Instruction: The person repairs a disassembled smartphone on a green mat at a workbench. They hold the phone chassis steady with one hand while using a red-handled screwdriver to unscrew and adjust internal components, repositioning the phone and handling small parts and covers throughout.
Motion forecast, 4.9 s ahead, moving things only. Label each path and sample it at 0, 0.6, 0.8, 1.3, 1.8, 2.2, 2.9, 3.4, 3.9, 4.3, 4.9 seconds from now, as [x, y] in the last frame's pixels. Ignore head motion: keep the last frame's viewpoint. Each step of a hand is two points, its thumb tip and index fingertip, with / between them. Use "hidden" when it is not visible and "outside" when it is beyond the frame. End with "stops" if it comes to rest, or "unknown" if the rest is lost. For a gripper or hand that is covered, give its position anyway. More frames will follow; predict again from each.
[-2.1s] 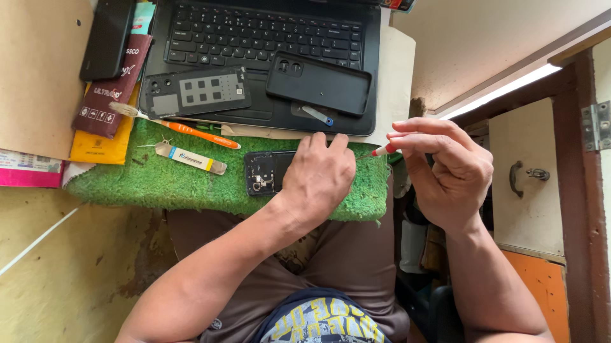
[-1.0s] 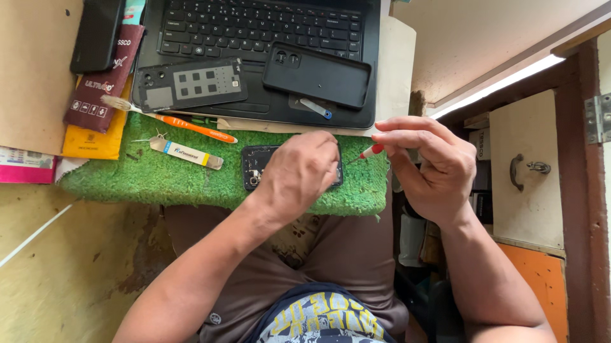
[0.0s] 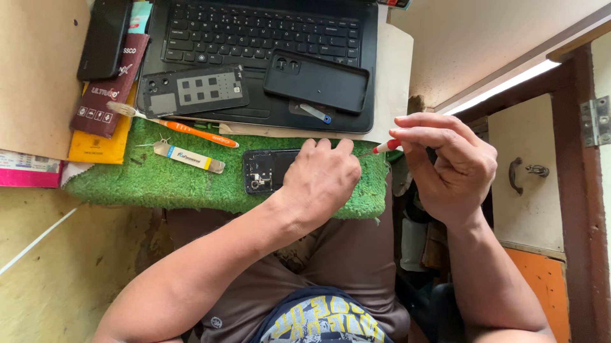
red and white screwdriver: [388, 146] [388, 144] [387, 143] [379, 145] [375, 140] [372, 134] [373, 132] [370, 135] [375, 141] [372, 141] [377, 146]
left hand: [340, 174]/[336, 176] [341, 173]/[337, 171] [340, 172]/[336, 172] [338, 166]/[329, 169] [326, 175]/[321, 172] [333, 178]/[320, 171] [326, 178]/[318, 169] [320, 171]/[316, 165] [323, 182]/[321, 172] [327, 175]/[319, 169] [320, 188]/[313, 174]
right hand: [404, 139]/[401, 132] [407, 136]/[403, 130] [405, 137]/[400, 130] [397, 138]/[389, 135] [391, 134]/[384, 130] [390, 126]/[383, 122] [393, 125]/[387, 127] [390, 134]/[380, 130] [389, 130]/[387, 119] [384, 134]/[383, 126] [390, 143]/[385, 134]

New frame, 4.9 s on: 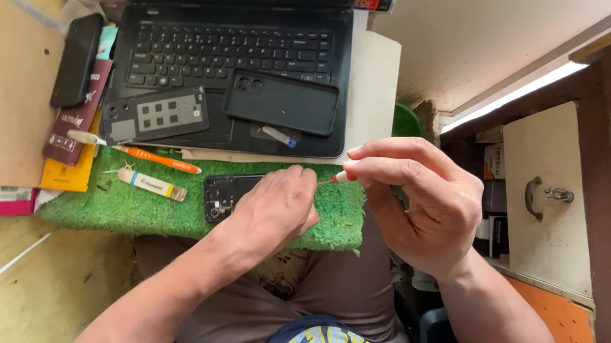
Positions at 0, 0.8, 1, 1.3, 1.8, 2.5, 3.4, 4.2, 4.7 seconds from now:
red and white screwdriver: [345, 176] [356, 169] [365, 161] [380, 148] [327, 165] [333, 179] [318, 196] hidden hidden
left hand: [307, 209]/[300, 194] [290, 184]/[280, 176] [281, 177]/[271, 170] [259, 118]/[252, 116] [286, 171]/[271, 157] [299, 194]/[296, 172] [314, 204]/[310, 182] [309, 189]/[308, 170] [303, 190]/[301, 181]
right hand: [363, 171]/[351, 163] [374, 165]/[370, 158] [385, 154]/[381, 146] [399, 136]/[402, 130] [339, 150]/[330, 141] [341, 163]/[336, 151] [323, 191]/[317, 172] [311, 212]/[300, 187] [298, 208]/[291, 185]

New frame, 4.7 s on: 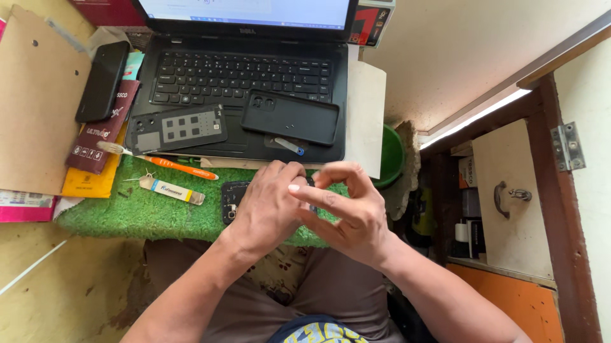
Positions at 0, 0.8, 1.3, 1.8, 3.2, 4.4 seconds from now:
red and white screwdriver: hidden hidden hidden [351, 175] [351, 167] [338, 170]
left hand: [303, 198]/[301, 188] [305, 203]/[301, 187] [302, 201]/[303, 185] [305, 203]/[302, 193] [300, 172]/[286, 166] [319, 221]/[304, 182]
right hand: [302, 210]/[298, 188] [310, 201]/[298, 181] [312, 208]/[296, 186] [357, 173]/[368, 154] [351, 167]/[359, 145] [337, 169]/[340, 149]

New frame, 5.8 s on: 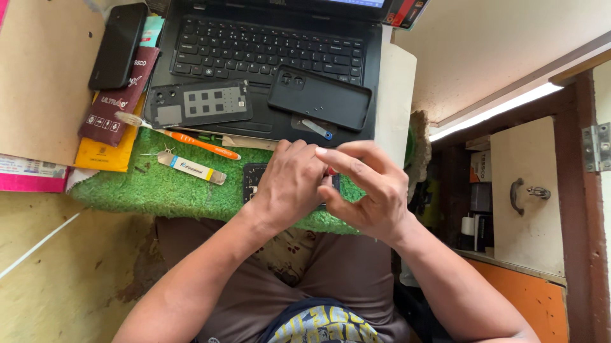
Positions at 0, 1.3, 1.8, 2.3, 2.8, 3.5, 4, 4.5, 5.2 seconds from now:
red and white screwdriver: [330, 171] hidden hidden [336, 163] [354, 163] [361, 156] [344, 165] [348, 164] [354, 159]
left hand: [328, 175]/[322, 175] [323, 184]/[319, 177] [324, 178]/[323, 170] [327, 177]/[326, 168] [328, 173]/[323, 174] [326, 177]/[322, 170] [331, 178]/[324, 169] [334, 198]/[332, 164] [334, 202]/[335, 182]
right hand: [325, 184]/[325, 152] [327, 175]/[328, 152] [329, 164]/[331, 141] [337, 167]/[337, 145] [352, 165]/[363, 145] [359, 157]/[368, 133] [351, 167]/[342, 146] [352, 171]/[342, 149] [360, 157]/[356, 136]

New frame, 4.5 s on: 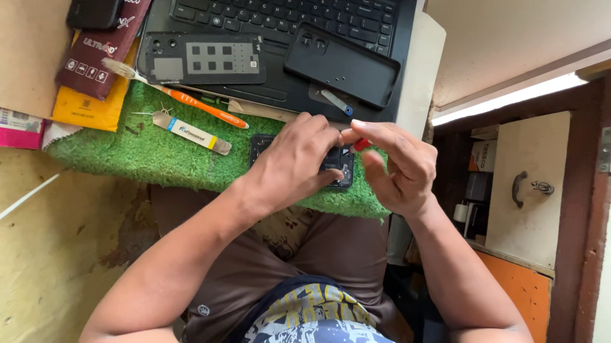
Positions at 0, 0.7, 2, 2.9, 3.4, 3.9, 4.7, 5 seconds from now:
left hand: [338, 178]/[339, 142] [337, 182]/[341, 162] [334, 181]/[337, 161] [330, 182]/[329, 161] [341, 176]/[341, 159] [338, 159]/[333, 154] [342, 149]/[335, 146] [337, 152]/[330, 152]
right hand: [363, 152]/[358, 128] [374, 138]/[374, 115] [367, 136]/[374, 108] [359, 146]/[371, 125] [361, 143]/[364, 116] [373, 142]/[366, 122] [356, 138]/[361, 117] [350, 141]/[359, 119]

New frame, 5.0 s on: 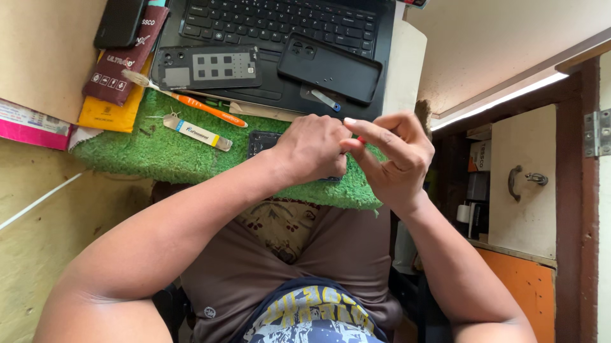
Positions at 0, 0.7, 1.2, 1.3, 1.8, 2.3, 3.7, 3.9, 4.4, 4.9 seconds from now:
red and white screwdriver: [359, 141] [365, 138] [400, 129] [396, 132] [397, 139] [396, 138] [349, 133] [354, 132] [356, 130] [365, 126]
left hand: [336, 155]/[329, 155] [339, 152]/[335, 150] [330, 163]/[325, 152] [330, 160]/[325, 153] [327, 148]/[324, 141] [314, 73]/[310, 67] [337, 189]/[325, 150] [338, 192]/[327, 151] [333, 150]/[332, 141] [336, 148]/[333, 143]
right hand: [344, 140]/[351, 117] [360, 137]/[366, 118] [404, 126]/[418, 109] [401, 127]/[414, 111] [403, 133]/[416, 118] [399, 134]/[409, 119] [349, 133]/[342, 109] [344, 131]/[346, 108] [352, 131]/[348, 107] [362, 129]/[362, 106]

